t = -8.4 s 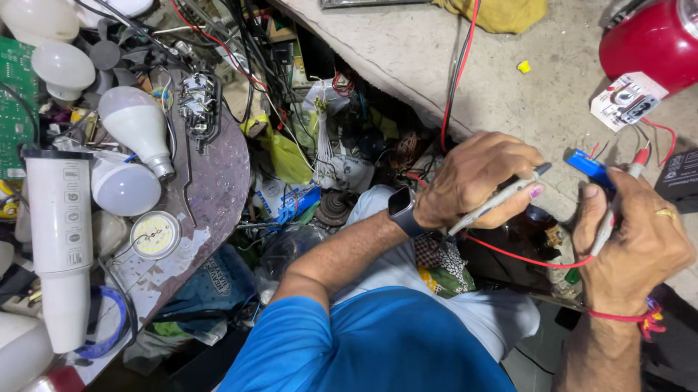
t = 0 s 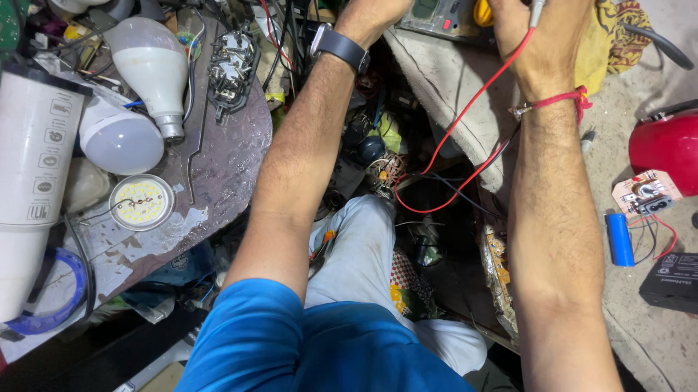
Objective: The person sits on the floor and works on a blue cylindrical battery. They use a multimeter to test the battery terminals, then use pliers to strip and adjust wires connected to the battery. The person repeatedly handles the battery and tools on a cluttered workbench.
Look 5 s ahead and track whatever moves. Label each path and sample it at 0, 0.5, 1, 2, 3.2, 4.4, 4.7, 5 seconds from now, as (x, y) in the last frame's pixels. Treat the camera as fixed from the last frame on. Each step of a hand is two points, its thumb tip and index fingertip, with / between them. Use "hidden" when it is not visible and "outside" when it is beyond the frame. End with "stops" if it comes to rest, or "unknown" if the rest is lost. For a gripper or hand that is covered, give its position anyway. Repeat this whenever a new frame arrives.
blue cylindrical battery: (619, 240) (619, 240) (619, 240) (603, 248) (602, 242) (602, 235) (600, 233) (596, 226)
red-tipped multimeter probe: hidden (682, 176) (673, 332) (615, 291) (613, 290) (695, 285) (682, 282) (635, 237)
black-tipped multimeter probe: (587, 142) (587, 142) (587, 142) (579, 189) (554, 294) (549, 310) (547, 311) (549, 301)
grey multimeter with yellow dial: (449, 17) (451, 16) (454, 18) (464, 27) stops
left hand: outside/(403, 9) outside unknown

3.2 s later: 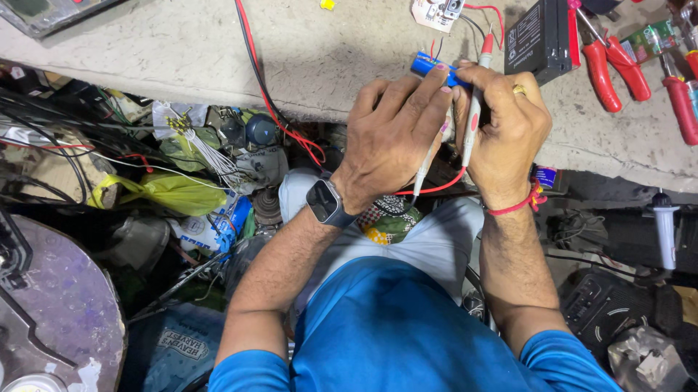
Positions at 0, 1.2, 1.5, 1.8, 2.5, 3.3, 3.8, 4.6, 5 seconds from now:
blue cylindrical battery: (434, 69) (428, 63) (425, 62) (419, 58) (422, 57) (442, 69) stops
red cylindrical battery: (574, 37) (574, 37) (574, 37) (574, 37) (574, 37) (574, 37) (574, 37) (613, 66) (472, 118)
red-tipped multimeter probe: (476, 103) (519, 46) (520, 46) (472, 28) (491, 39) (509, 176) (465, 235) (640, 140) (533, 162)
black-tipped multimeter probe: (431, 152) (434, 172) (434, 174) (432, 161) (434, 163) (373, 193) (305, 226) (298, 195) (383, 167)
left hand: (440, 129)/(443, 90) (451, 123)/(450, 102) (452, 121)/(449, 105) (445, 110)/(449, 99) (449, 108)/(449, 97) (403, 147)/(409, 117) (318, 210)/(321, 199) (338, 179)/(315, 144) (438, 149)/(419, 113)
right hand: (459, 91)/(463, 78) (473, 32)/(455, 44) (479, 35)/(468, 51) (489, 31)/(464, 47) (485, 32)/(471, 49) (489, 146)/(504, 133) (440, 223)/(458, 199) (599, 94)/(646, 92) (477, 138)/(517, 130)

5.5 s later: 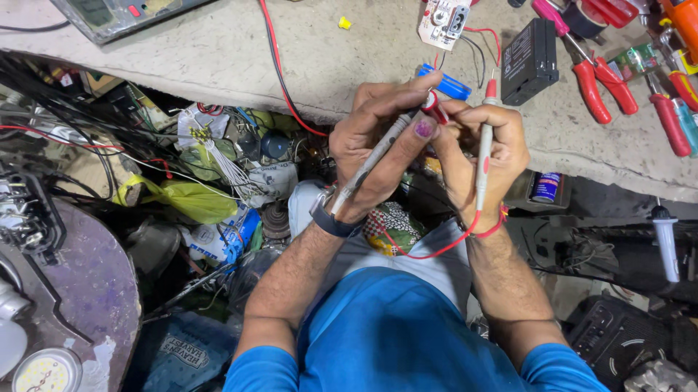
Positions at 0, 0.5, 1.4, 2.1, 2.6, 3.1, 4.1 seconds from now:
red cylindrical battery: (434, 107) (409, 90) (405, 90) (384, 66) (402, 53) (402, 58) (480, 129)
red-tipped multimeter probe: (485, 147) (458, 135) (465, 137) (438, 155) (443, 146) (442, 148) (513, 178)
black-tipped multimeter probe: (373, 159) (356, 141) (343, 127) (308, 97) (336, 72) (339, 75) (345, 255)
left hand: (423, 126)/(417, 100) (408, 107)/(401, 83) (392, 91)/(388, 63) (352, 59)/(352, 35) (377, 42)/(385, 22) (382, 44)/(388, 26) (354, 217)/(369, 194)
right hand: (437, 125)/(468, 114) (418, 111)/(443, 107) (432, 121)/(452, 98) (427, 140)/(439, 114) (433, 130)/(443, 99) (432, 132)/(440, 105) (485, 139)/(516, 133)

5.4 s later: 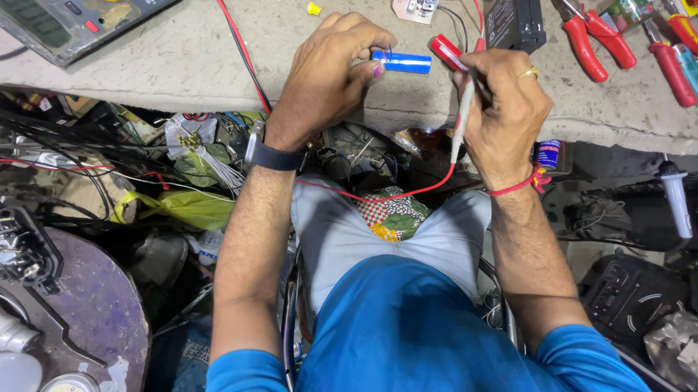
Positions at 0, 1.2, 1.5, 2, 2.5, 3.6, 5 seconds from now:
red-tipped multimeter probe: (465, 107) (459, 240) stops
left hand: (384, 72)/(386, 47) (389, 79)/(384, 64) (391, 79)/(382, 63) (390, 80)/(385, 56) (390, 80)/(386, 35) (390, 80)/(383, 60) (384, 79)/(381, 63)
right hand: (462, 77)/(466, 66) outside/(679, 212) (678, 209)/(655, 201) (651, 200)/(629, 199) (609, 195)/(592, 196) (679, 208)/(632, 200) (687, 215)/(632, 197)

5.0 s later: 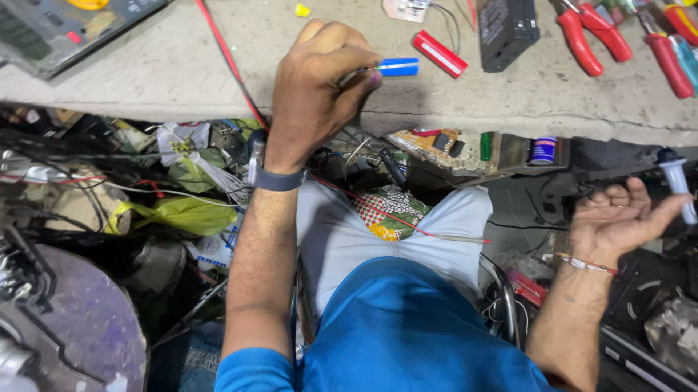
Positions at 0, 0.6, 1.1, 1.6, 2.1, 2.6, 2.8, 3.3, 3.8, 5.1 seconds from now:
blue cylindrical battery: (393, 69) (385, 70) (381, 63) (390, 64) (396, 79) (400, 85) (400, 84) (399, 87) (398, 83) (385, 89)
left hand: (376, 80)/(373, 64) (370, 80)/(368, 65) (367, 68)/(365, 55) (373, 75)/(376, 48) (378, 89)/(399, 62) (381, 93)/(398, 68) (383, 93)/(400, 68) (379, 93)/(399, 69) (378, 89)/(398, 68) (377, 106)/(400, 81)
right hand: (686, 205)/(630, 188) (663, 98)/(674, 106) (500, 77)/(522, 61) (384, 79)/(392, 48) (399, 93)/(417, 71) (399, 97)/(419, 78) (397, 99)/(418, 81) (394, 105)/(419, 85) (400, 94)/(420, 78) (671, 47)/(682, 43)

